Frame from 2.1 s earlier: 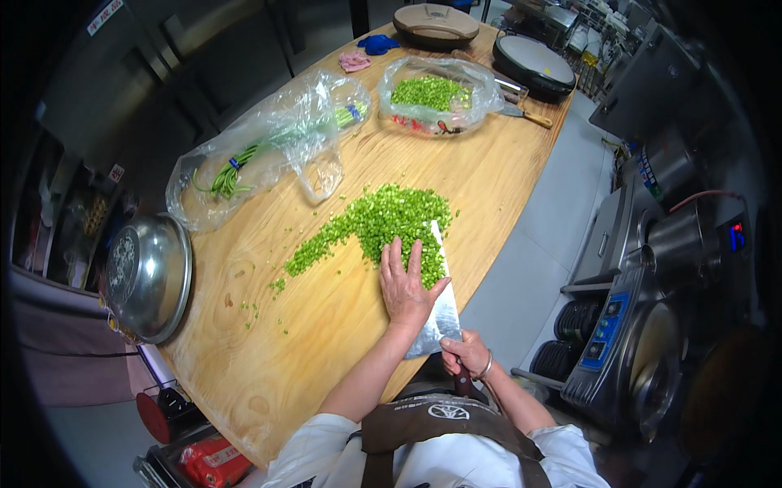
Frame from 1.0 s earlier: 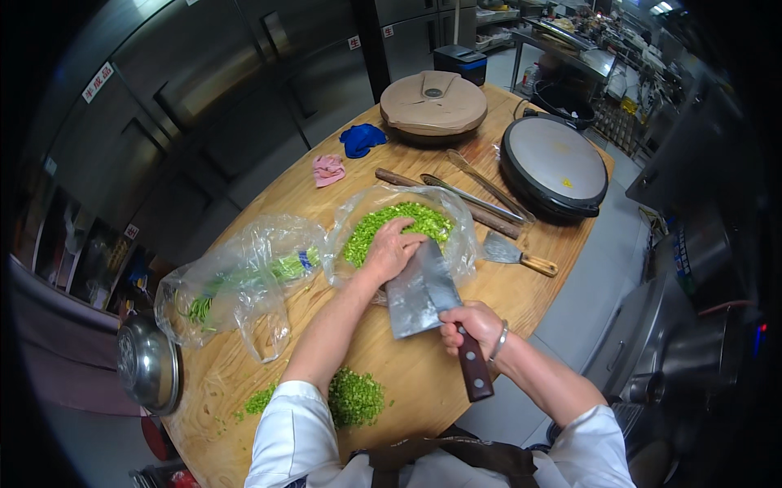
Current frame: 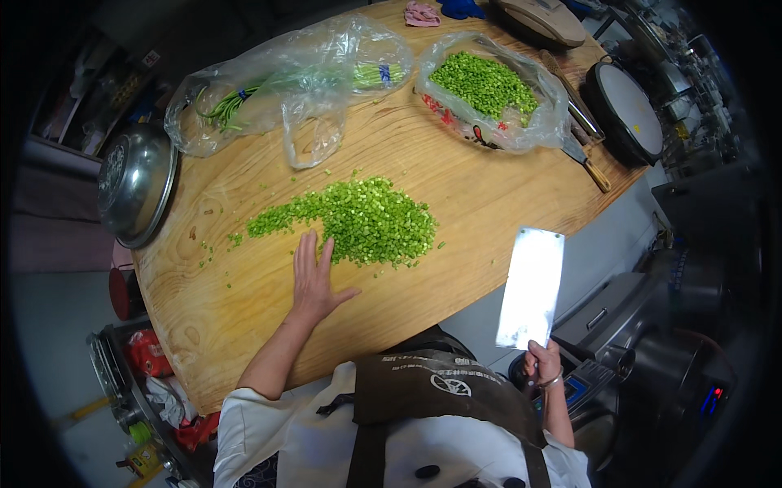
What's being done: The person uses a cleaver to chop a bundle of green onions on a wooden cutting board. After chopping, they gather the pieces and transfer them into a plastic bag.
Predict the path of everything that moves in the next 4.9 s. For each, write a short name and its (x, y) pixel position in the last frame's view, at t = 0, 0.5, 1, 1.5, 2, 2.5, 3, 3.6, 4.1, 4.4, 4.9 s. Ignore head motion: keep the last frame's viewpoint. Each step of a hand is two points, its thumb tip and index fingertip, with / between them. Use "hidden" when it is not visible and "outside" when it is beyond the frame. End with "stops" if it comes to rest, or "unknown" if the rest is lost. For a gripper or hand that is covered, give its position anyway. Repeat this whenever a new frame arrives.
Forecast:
steel cleaver with wooden handle: (530, 293) (423, 285) (397, 313) (411, 309) (513, 194) (532, 147) (528, 191) (480, 233) (402, 268) (401, 286) (484, 209)
pile of chopped green onions: (369, 222) (381, 218) (373, 221) (379, 219) (385, 202) (385, 202) (385, 202) (364, 207) (369, 202) (376, 216) (488, 127)
left hand: (354, 289)/(330, 239) (403, 256)/(372, 211) (405, 273)/(377, 236) (419, 271)/(396, 233) (523, 139)/(501, 93) (506, 103)/(512, 100) (443, 111)/(439, 98) (372, 242)/(338, 190) (398, 222)/(364, 191) (401, 239)/(371, 210) (495, 148)/(474, 109)
right hand: (531, 343)/(530, 347) (428, 329)/(431, 337) (402, 337)/(405, 347) (415, 336)/(418, 347) (520, 221)/(524, 231) (548, 180)/(553, 188) (550, 256)/(552, 265) (497, 282)/(502, 287) (414, 312)/(419, 320) (412, 325)/(416, 332) (487, 253)/(491, 262)

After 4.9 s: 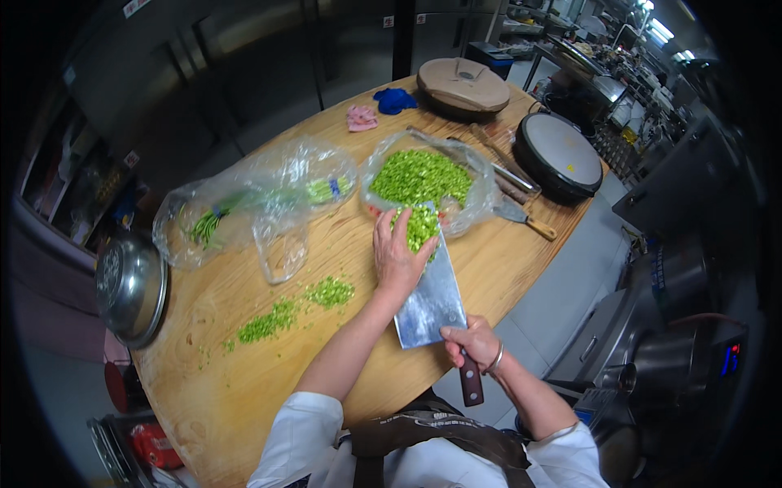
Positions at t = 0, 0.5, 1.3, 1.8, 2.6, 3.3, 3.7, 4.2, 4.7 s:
steel cleaver with wooden handle: (431, 295) (455, 233) (484, 229) (462, 275) (457, 294) (457, 296) (458, 297) (458, 299) (455, 303)
pile of chopped green onions: (419, 227) (273, 315) (273, 315) (285, 313) (295, 308) (319, 304) (326, 308) stops
left hand: (432, 240)/(408, 211) (445, 201)/(452, 196) (431, 172)/(435, 168) (295, 320)/(263, 301) (242, 323)/(230, 312) (278, 285)/(281, 273) (268, 241)/(271, 234) (308, 262)/(312, 257) (340, 227)/(344, 219)
right hand: (442, 331)/(447, 338) (469, 251)/(471, 256) (517, 265)/(514, 263) (489, 320)/(491, 322) (473, 330)/(474, 334) (473, 332)/(476, 343) (472, 339)/(474, 347) (469, 344)/(471, 347) (465, 346)/(466, 348)

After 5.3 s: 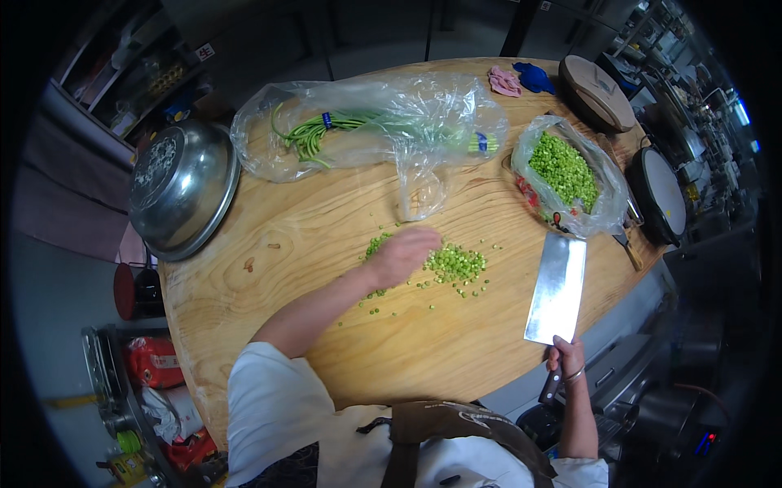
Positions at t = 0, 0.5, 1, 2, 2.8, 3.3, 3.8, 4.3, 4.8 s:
steel cleaver with wooden handle: (556, 294) (556, 293) (556, 293) (535, 292) (502, 302) (473, 325) (522, 310) (589, 245) (601, 241)
pile of chopped green onions: (442, 261) (435, 262) (421, 269) (457, 267) (460, 265) (458, 262) (516, 241) (582, 172) (461, 240)
left hand: (425, 254)/(436, 245) (437, 230)/(445, 224) (399, 327)/(391, 283) (466, 276)/(471, 226) (464, 299)/(455, 240) (483, 289)/(459, 256) (536, 268)/(526, 227) (588, 213)/(592, 208) (564, 158)/(561, 158)
right hand: (556, 338)/(555, 340) (554, 338)/(554, 341) (556, 337)/(556, 340) (539, 337)/(540, 342) (506, 349)/(510, 358) (469, 363)/(474, 371) (515, 351)/(516, 356) (591, 261)/(591, 268) (607, 289)/(607, 289)

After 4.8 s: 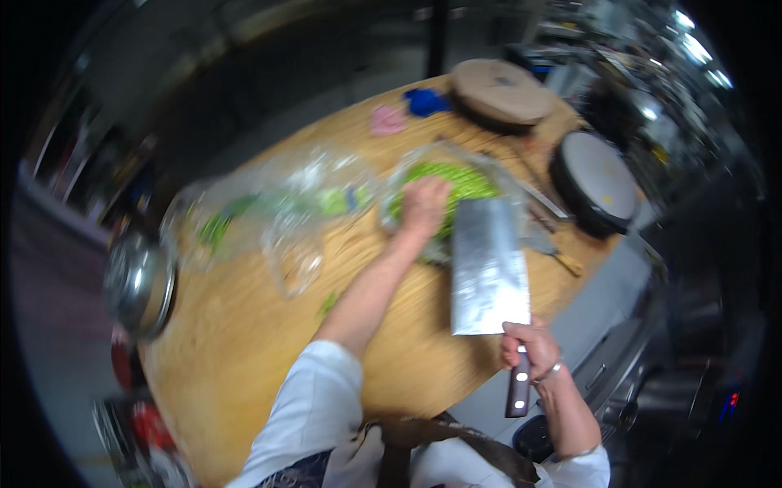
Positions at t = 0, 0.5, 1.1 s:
steel cleaver with wooden handle: (491, 273) (434, 341) (394, 317)
left hand: (445, 188)/(444, 188) (274, 331)/(271, 324) (320, 298)/(320, 289)
right hand: (506, 326)/(509, 325) (452, 387)/(455, 392) (417, 357)/(421, 362)

